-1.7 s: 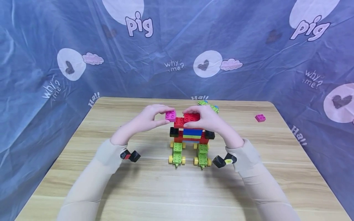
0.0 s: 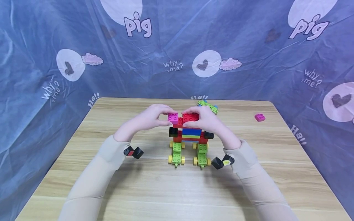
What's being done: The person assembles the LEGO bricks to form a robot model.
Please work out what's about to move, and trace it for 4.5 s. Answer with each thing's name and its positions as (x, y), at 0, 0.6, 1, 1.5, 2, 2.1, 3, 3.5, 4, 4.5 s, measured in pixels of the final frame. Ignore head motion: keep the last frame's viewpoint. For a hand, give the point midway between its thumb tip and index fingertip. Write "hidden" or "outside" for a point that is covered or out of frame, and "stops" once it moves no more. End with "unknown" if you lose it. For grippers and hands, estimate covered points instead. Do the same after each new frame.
left hand: (178, 118) (177, 119) (177, 118) (172, 108) (167, 103) (167, 104) (169, 108) (170, 108) (169, 110) (168, 112)

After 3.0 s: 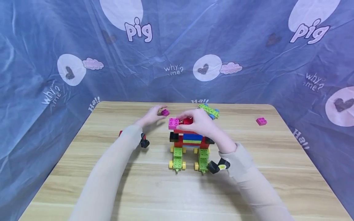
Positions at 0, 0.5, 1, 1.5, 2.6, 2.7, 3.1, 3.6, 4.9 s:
left hand: (169, 111) (170, 111) (170, 113) (168, 116) (170, 111) (171, 110) (172, 109) (173, 112) (172, 119)

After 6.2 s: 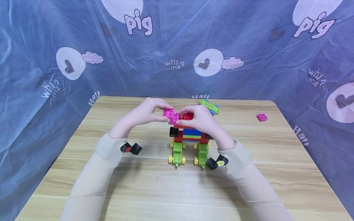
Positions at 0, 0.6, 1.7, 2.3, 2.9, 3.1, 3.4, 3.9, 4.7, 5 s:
left hand: (174, 115) (174, 115) (173, 115) (173, 115) (174, 116) (174, 116) (174, 114) (176, 110) (199, 106) (207, 107)
right hand: (180, 118) (180, 118) (180, 118) (180, 118) (180, 118) (180, 118) (180, 118) (184, 113) (222, 102) (224, 105)

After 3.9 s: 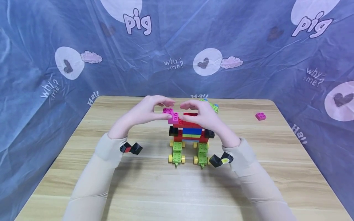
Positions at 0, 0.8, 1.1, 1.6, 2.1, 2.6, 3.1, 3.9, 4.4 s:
left hand: (176, 110) (198, 105) (206, 106) (213, 114) (215, 120) stops
right hand: (184, 112) (221, 101) (223, 104) (220, 110) (218, 113) (216, 115) (213, 117) (213, 118) (216, 119)

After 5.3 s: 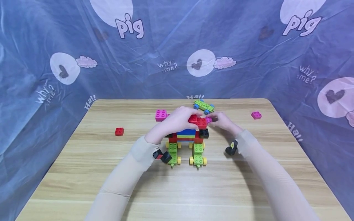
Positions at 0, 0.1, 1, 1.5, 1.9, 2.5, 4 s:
pink square brick: (209, 120) (209, 120) (215, 113) (211, 113) (209, 117) (209, 117) (207, 120)
right hand: (211, 121) (212, 121) (217, 112) (213, 114) (210, 117) (210, 118) (208, 120)

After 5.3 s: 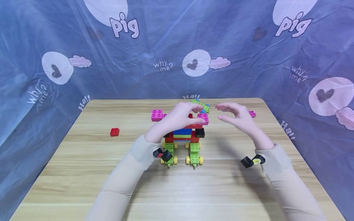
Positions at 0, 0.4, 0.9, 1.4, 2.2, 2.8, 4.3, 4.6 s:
pink square brick: (252, 114) (252, 114) (252, 114) (252, 114) (250, 114) (249, 115) (238, 109) (230, 104)
right hand: (222, 112) (237, 107) (247, 107) (253, 111) (252, 113) (254, 115) (242, 108) (235, 103)

